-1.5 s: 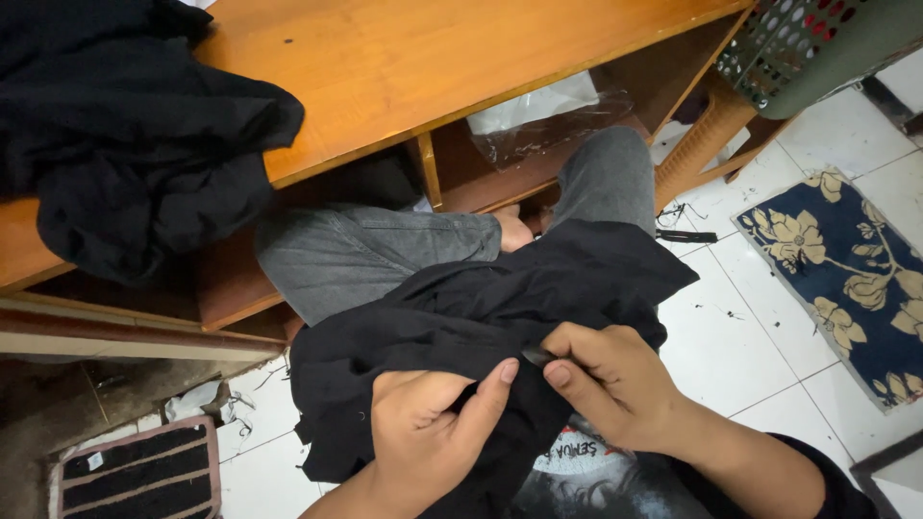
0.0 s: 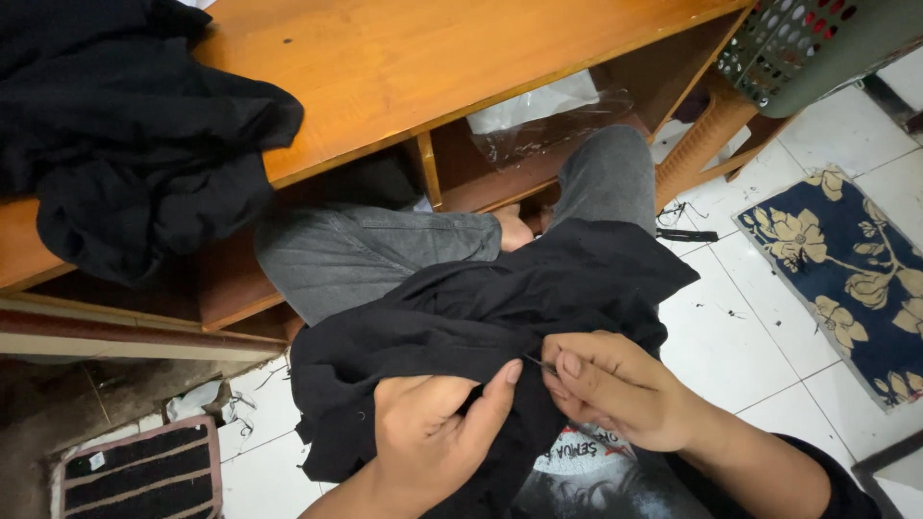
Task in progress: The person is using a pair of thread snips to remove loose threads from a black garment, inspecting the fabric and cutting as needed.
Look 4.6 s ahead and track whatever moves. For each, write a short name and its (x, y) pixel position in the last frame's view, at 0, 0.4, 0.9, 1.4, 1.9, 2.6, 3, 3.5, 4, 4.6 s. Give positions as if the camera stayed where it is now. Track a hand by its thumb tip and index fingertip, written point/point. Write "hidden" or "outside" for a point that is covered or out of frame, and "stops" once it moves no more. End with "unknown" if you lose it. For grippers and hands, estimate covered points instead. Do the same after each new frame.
black thread snips: (545, 365) (545, 364) (543, 362) (543, 362) (542, 361) (564, 359) (568, 355) (559, 357) (593, 362) (627, 377)
left hand: (511, 368)/(447, 435) (508, 368)/(445, 429) (509, 365)/(451, 435) (509, 367)/(447, 433) (522, 367)/(503, 356) (505, 356)/(458, 410) (529, 363)/(470, 427) (505, 345)/(492, 405) (490, 372)/(523, 349) (544, 394)/(546, 358)
right hand: (558, 358)/(584, 398) (560, 356)/(582, 395) (554, 357)/(578, 393) (553, 354)/(582, 393) (556, 354)/(580, 392) (584, 369)/(556, 373) (575, 375)/(568, 333) (567, 370)/(565, 349) (613, 375)/(594, 338) (591, 351)/(582, 348)

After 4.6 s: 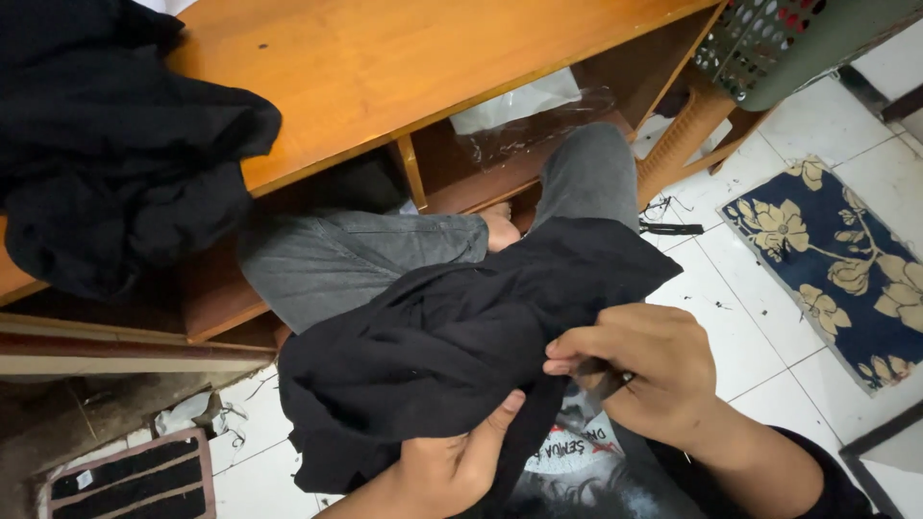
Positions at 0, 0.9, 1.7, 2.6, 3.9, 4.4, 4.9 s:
black garment: (454, 339) (444, 343) (443, 341) (455, 345) (467, 315) (466, 329) (458, 324)
black thread snips: (603, 379) (625, 360) (682, 241) (543, 367) (858, 223) (618, 304) (589, 296)
left hand: (521, 399)/(522, 364) (517, 373)/(515, 370) (496, 352)/(493, 349) (511, 362)/(503, 378) (467, 331)/(481, 352) (422, 316)/(417, 388) (474, 344)/(470, 373)
right hand: (567, 355)/(557, 352) (575, 377)/(602, 398) (689, 222)/(645, 225) (552, 357)/(538, 390) (811, 210)/(799, 229) (550, 338)/(612, 329) (581, 290)/(572, 301)

